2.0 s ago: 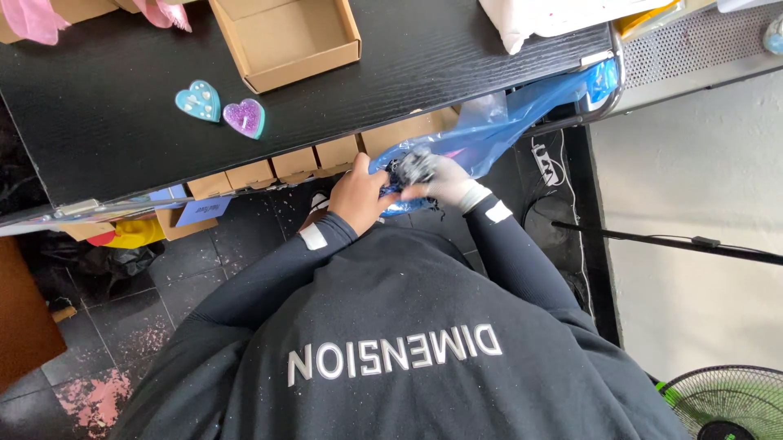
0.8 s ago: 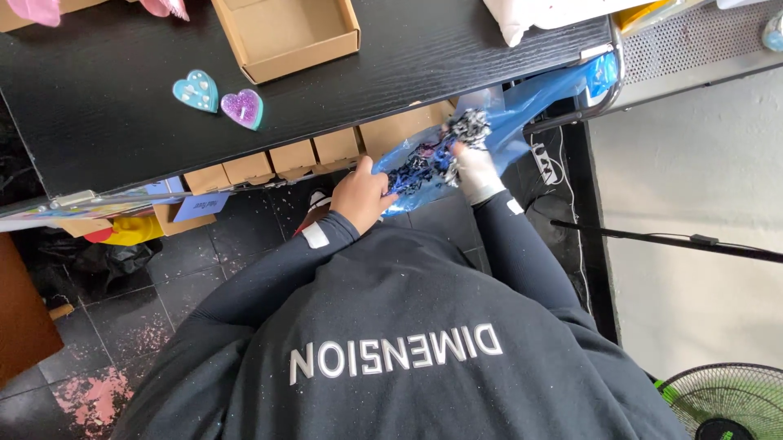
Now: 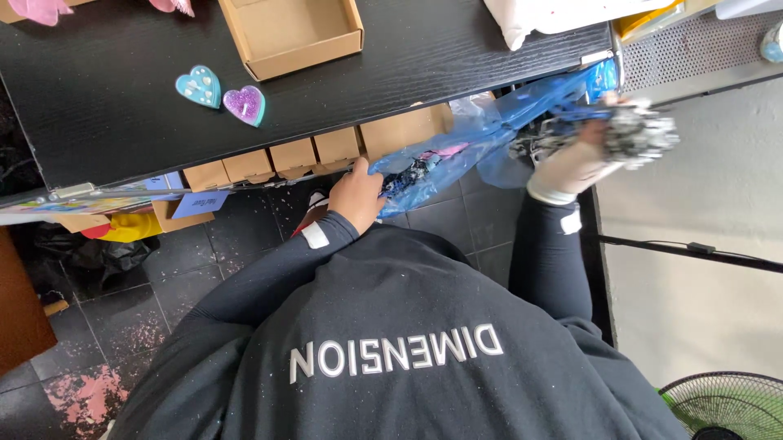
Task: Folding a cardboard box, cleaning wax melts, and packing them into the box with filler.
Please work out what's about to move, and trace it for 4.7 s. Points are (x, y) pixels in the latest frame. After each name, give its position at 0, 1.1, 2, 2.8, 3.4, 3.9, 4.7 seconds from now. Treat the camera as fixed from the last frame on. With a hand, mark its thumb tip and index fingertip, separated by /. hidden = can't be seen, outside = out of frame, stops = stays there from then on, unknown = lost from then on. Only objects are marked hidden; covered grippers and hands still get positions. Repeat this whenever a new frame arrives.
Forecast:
clump of shredded paper filler: (624, 131) (521, 161) (314, 202) (309, 109) (326, 111) (358, 107) (354, 110)
blue plastic bag: (462, 149) (464, 153) (510, 143) stops
left hand: (382, 199)/(375, 190) (405, 189)/(413, 176) (327, 202)/(337, 132) (299, 89)/(292, 73) (286, 85)/(289, 11) (329, 80)/(381, 67) (282, 40)/outside
right hand: (605, 108)/(638, 104) (547, 132)/(512, 135) (309, 188)/(300, 142) (339, 206)/(358, 126) (327, 135)/(319, 127) (347, 90)/(317, 48) (347, 148)/(345, 80)

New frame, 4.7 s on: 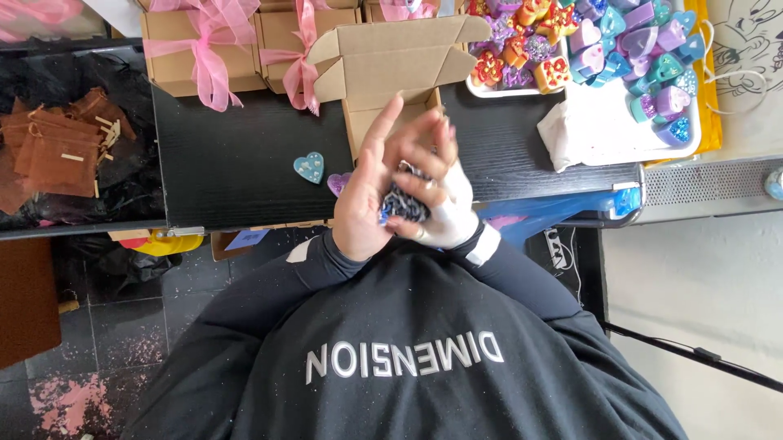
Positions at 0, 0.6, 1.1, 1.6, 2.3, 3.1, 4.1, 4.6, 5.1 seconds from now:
clump of shredded paper filler: (405, 199) (407, 180) (408, 185) (416, 122) (401, 127) (408, 136) stops
open cardboard box: (391, 116) (391, 116) (391, 116) (411, 124) (412, 130) (414, 133) stops
left hand: (365, 151)/(402, 100) (354, 138)/(417, 116) (408, 162)/(413, 166) (435, 133)/(414, 74) (404, 200)/(393, 148) (404, 177)/(386, 135) (414, 184)/(393, 163) (402, 178)/(388, 157) (405, 179)/(376, 165)
right hand: (390, 220)/(401, 175) (392, 208)/(388, 170) (416, 202)/(424, 155) (426, 170)/(432, 159) (432, 186)/(437, 152) (420, 185)/(437, 128) (421, 214)/(423, 159) (422, 193)/(429, 137) (429, 163)/(437, 161)

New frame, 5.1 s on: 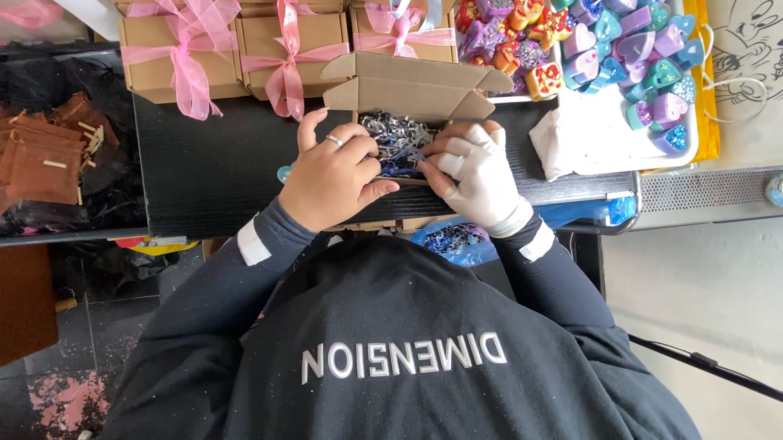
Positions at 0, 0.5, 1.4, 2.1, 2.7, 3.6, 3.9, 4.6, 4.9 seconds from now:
clump of shredded paper filler: (396, 143) (400, 139) (405, 145) (397, 148) (403, 147) (400, 143) (392, 137) (395, 127) (395, 127)
open cardboard box: (401, 143) (399, 143) (406, 144) (402, 147) (404, 147) (405, 143) (405, 139) (398, 124) (398, 124)
left hand: (399, 186)/(369, 171) (417, 194)/(401, 154) (403, 189)/(391, 158) (391, 190)/(372, 161) (397, 192)/(377, 169) (393, 181)/(370, 157) (394, 180)/(371, 146) (260, 177)/(228, 156) (78, 177)/(26, 158)
right hand: (422, 170)/(430, 168) (417, 167)/(430, 158) (424, 188)/(434, 156) (416, 198)/(423, 162) (420, 187)/(430, 158) (416, 192)/(415, 169) (392, 183)/(393, 149) (402, 180)/(413, 168) (417, 183)/(421, 183)

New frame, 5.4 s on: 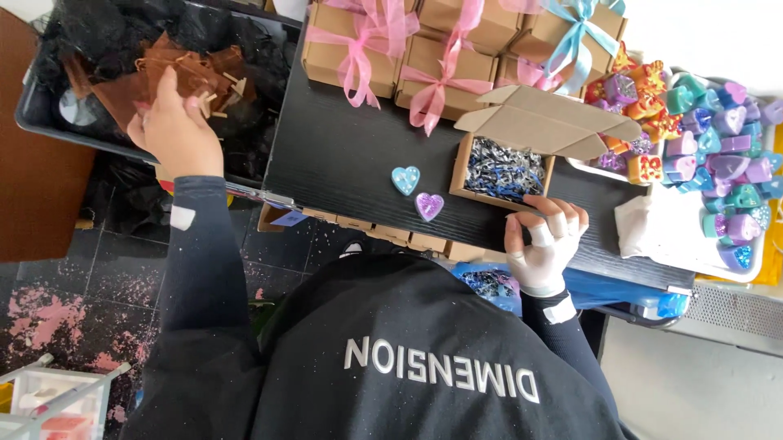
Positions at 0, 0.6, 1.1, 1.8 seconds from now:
bunch of brown organza pouches: (177, 83) (177, 83) (179, 82) (261, 111)
left hand: (192, 100)/(172, 73) (152, 70)/(146, 62) (176, 87)/(151, 84) (231, 104)/(210, 112)
right hand: (511, 217)/(517, 221) (508, 212)/(511, 215) (505, 211)/(507, 214) (460, 220)/(464, 223)

